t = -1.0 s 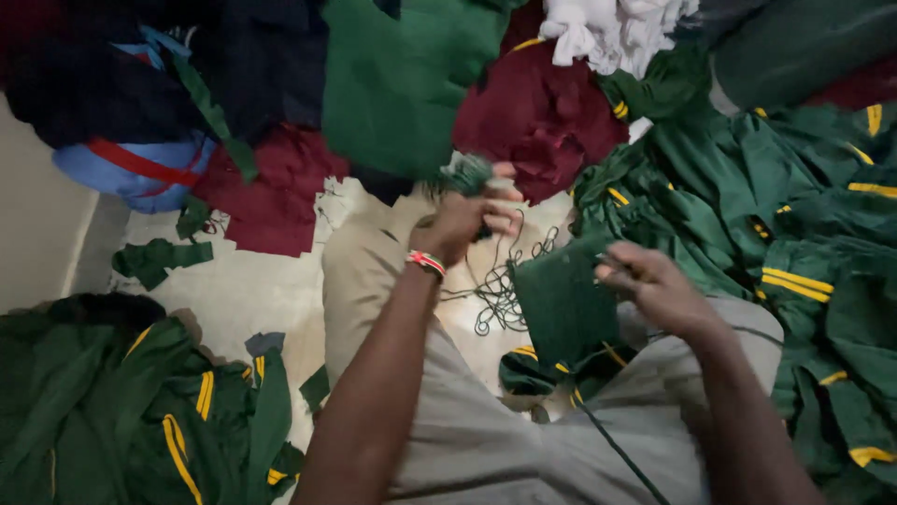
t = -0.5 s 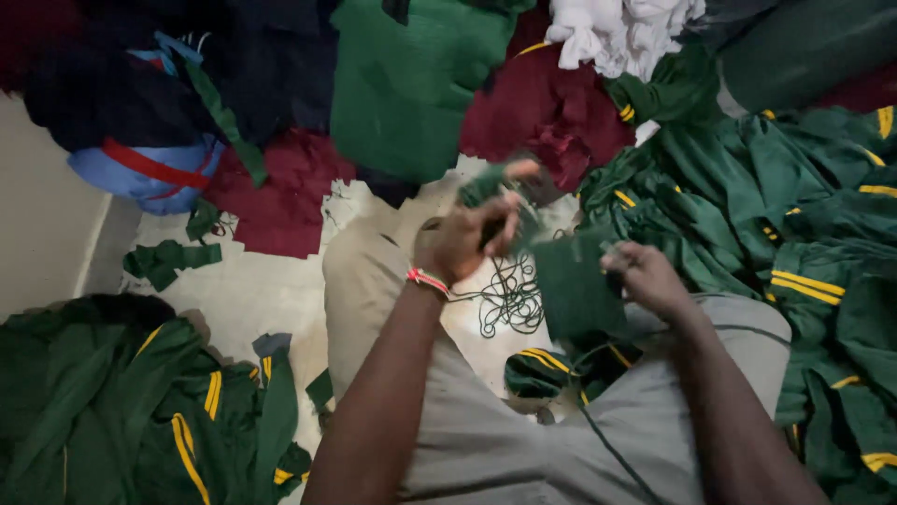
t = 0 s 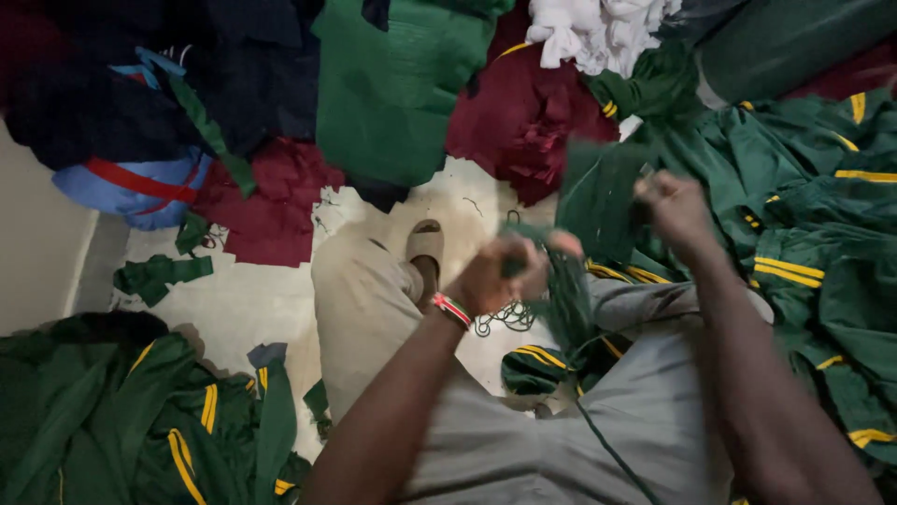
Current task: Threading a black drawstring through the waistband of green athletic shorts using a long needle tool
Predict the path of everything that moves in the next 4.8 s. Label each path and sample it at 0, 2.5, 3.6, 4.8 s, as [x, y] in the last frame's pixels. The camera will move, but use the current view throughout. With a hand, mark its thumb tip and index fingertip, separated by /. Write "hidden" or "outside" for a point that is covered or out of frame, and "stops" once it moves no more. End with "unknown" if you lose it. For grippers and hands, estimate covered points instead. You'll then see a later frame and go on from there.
flat card wound with dark green cord: [603, 196] [640, 131] [663, 173] [622, 204]
tangled bundle of dark green cord: [544, 255] [542, 255] [499, 185] [455, 183]
long metal needle tool: [646, 174] [708, 133] [716, 170] [657, 180]
left hand: [530, 248]/[539, 262] [539, 258]/[563, 267] [524, 179]/[498, 179] [495, 181]/[520, 152]
right hand: [637, 186]/[643, 198] [684, 145]/[695, 161] [702, 173]/[709, 188] [648, 189]/[652, 198]

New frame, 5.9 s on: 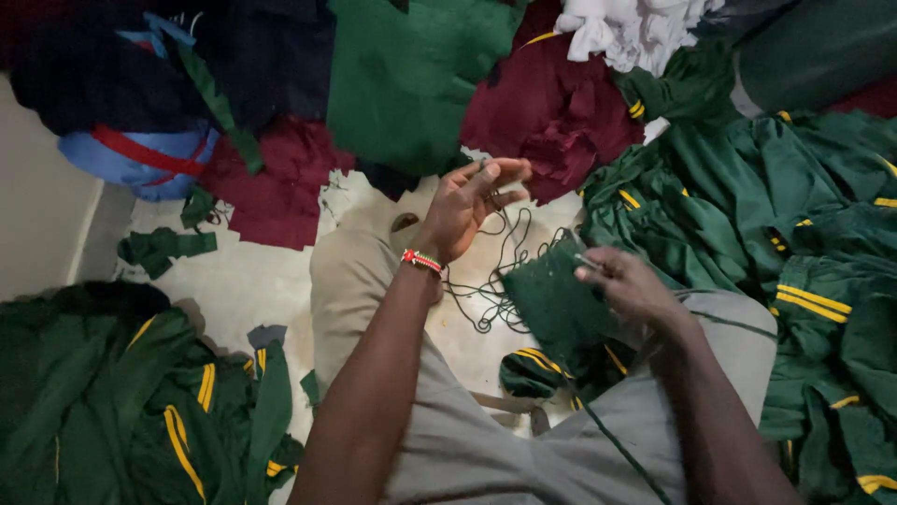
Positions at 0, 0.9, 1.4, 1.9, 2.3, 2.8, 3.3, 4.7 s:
flat card wound with dark green cord: [558, 297] [581, 264] [545, 298] [571, 278] [625, 200] [595, 227] [565, 276] [631, 199]
tangled bundle of dark green cord: hidden hidden [457, 164] [496, 203] [551, 297] [524, 237] [482, 190] [550, 283]
long metal needle tool: [587, 261] [581, 261] [578, 260] [636, 235] [682, 215] hidden hidden [690, 208]
left hand: [499, 171]/[521, 165] [504, 243]/[530, 208] [478, 176]/[491, 153] [505, 213]/[519, 196] [548, 310]/[572, 318] [531, 257]/[553, 237] [505, 216]/[515, 185] [554, 307]/[577, 304]
right hand: [582, 265]/[589, 267] [613, 241]/[624, 248] [565, 265]/[575, 260] [593, 253]/[602, 258] [660, 208]/[659, 226] [623, 229]/[636, 240] [596, 253]/[602, 259] [663, 205]/[673, 227]

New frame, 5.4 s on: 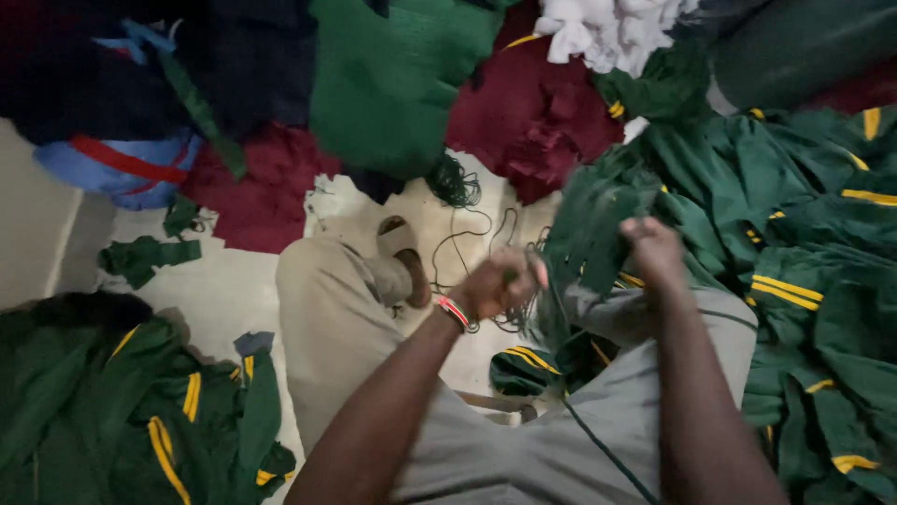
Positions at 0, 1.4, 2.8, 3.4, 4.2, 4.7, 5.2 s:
flat card wound with dark green cord: [596, 224] [539, 300] [619, 209] [595, 227] [626, 201] [552, 293] [571, 287]
tangled bundle of dark green cord: [533, 269] [452, 176] [506, 237] [508, 235] [507, 243] [478, 190] [449, 175]
long metal needle tool: hidden [570, 254] [667, 233] [627, 226] [669, 229] [634, 239] [601, 248]
left hand: [532, 281]/[524, 283] [498, 186]/[508, 163] [512, 259]/[522, 269] [507, 257]/[506, 271] [512, 269]/[541, 272] [484, 230]/[499, 226] [475, 180]/[475, 199]
right hand: [623, 225]/[626, 239] [561, 263]/[566, 276] [643, 224]/[649, 235] [621, 228]/[628, 240] [650, 219]/[648, 236] [575, 255]/[594, 269] [591, 255]/[596, 267]

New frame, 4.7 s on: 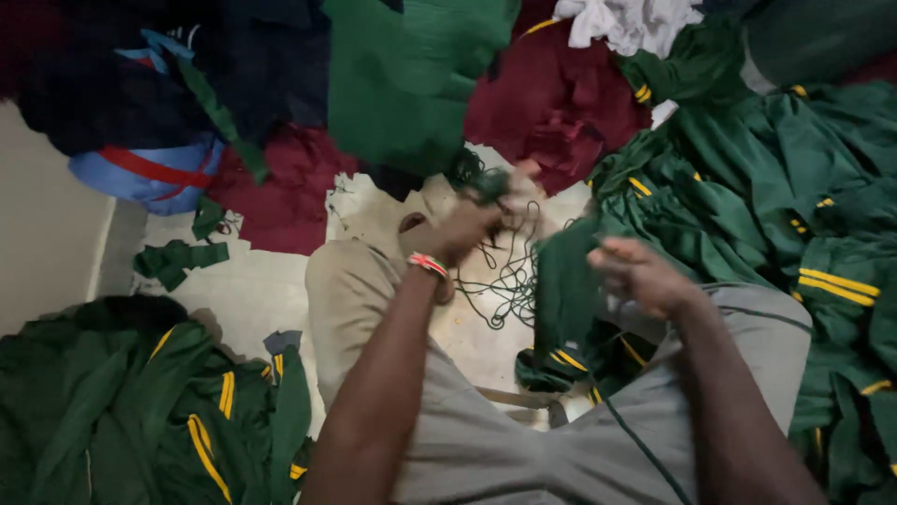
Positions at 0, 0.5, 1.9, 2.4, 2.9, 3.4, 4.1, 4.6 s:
flat card wound with dark green cord: [568, 288] [587, 279] [563, 60] stops
tangled bundle of dark green cord: [488, 187] [458, 172] hidden hidden hidden hidden hidden hidden
long metal needle tool: [652, 231] [618, 240] [621, 12] [647, 363] [714, 312] [773, 268] [643, 280] [557, 287]
dark drawstring: [642, 446] [642, 446] [642, 446] [642, 446] [642, 446] [691, 274] [543, 310] [550, 303]
left hand: [495, 227]/[510, 222] [484, 175]/[485, 195] [539, 69]/[542, 58] unknown
right hand: [589, 251]/[610, 265] [607, 249]/[613, 261] [613, 31]/[607, 54] [616, 413]/[642, 399] [621, 188]/[635, 187] [742, 276]/[753, 276] [554, 272]/[524, 281] [570, 276]/[576, 260]

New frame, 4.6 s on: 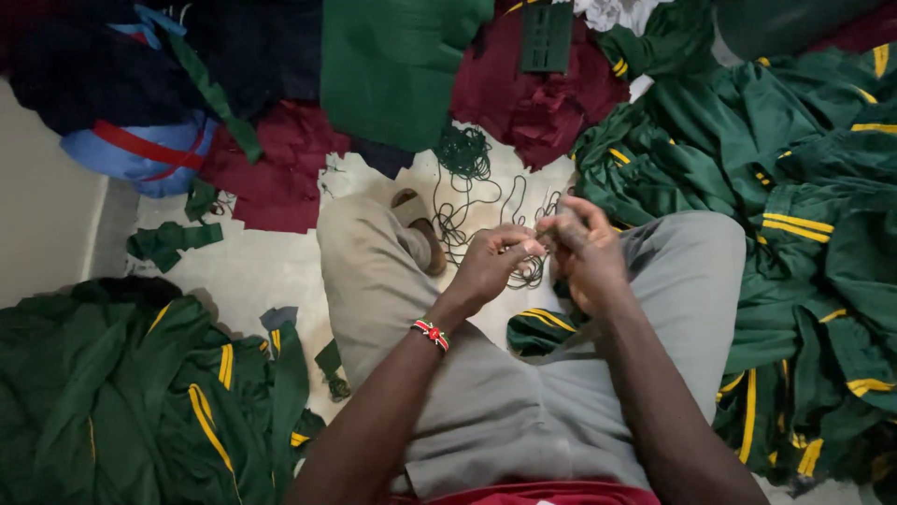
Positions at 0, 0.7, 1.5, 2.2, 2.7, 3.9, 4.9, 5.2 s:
long metal needle tool: [547, 233] [560, 211] [540, 226] [535, 232] [534, 239] [542, 248] [599, 294] outside
dark drawstring: [541, 241] [516, 247] [534, 240] [530, 242] [530, 248] [532, 255] [574, 344] [696, 307]
left hand: [533, 243]/[536, 246] [519, 248]/[526, 243] [528, 242]/[538, 243] [527, 241]/[536, 242] [527, 245]/[538, 247] [540, 255]/[549, 243] [602, 293]/[606, 260] [614, 348]/[611, 332]
right hand: [558, 221]/[564, 207] [566, 214]/[564, 208] [546, 223]/[546, 219] [540, 227]/[537, 229] [542, 229]/[544, 223] [546, 256]/[548, 231] [615, 282]/[619, 310] [881, 309]/[885, 335]

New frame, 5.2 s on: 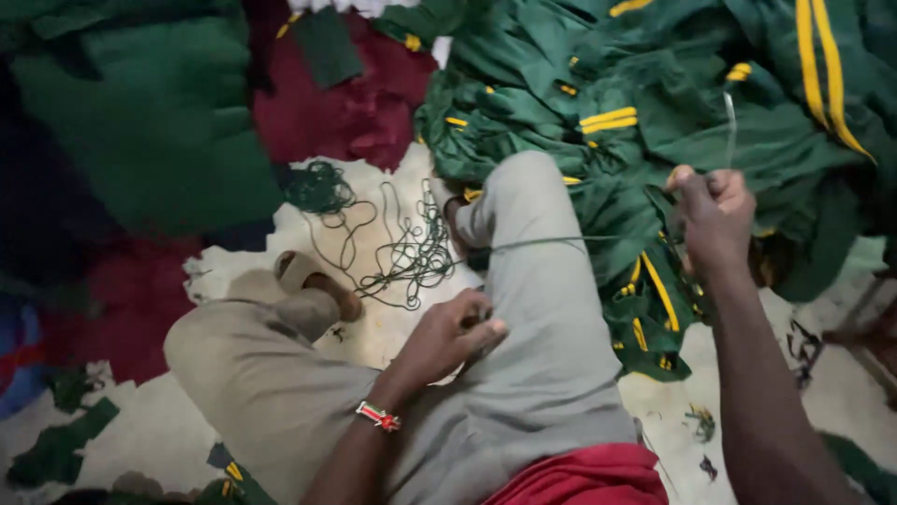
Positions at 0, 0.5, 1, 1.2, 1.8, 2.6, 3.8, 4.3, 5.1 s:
long metal needle tool: [730, 129] hidden hidden hidden [363, 193] [423, 185] [398, 178] [426, 188] [413, 301]
dark drawstring: [561, 240] [530, 213] [532, 216] [534, 218] hidden hidden hidden hidden [454, 311]
green shorts with yellow stripes: [827, 84] [827, 84] [621, 88] [437, 92] [279, 222] [364, 362] [330, 447] [351, 424] [319, 469]
left hand: [500, 329]/[494, 313] [470, 303]/[467, 303] [420, 242]/[406, 228] [421, 194]/[313, 106] [250, 218]/[254, 223] [353, 294]/[344, 263] [342, 350]/[379, 320] [323, 327]/[335, 290] [401, 341]/[403, 298]
right hand: [683, 172]/[697, 191] [818, 79]/[850, 54] unknown

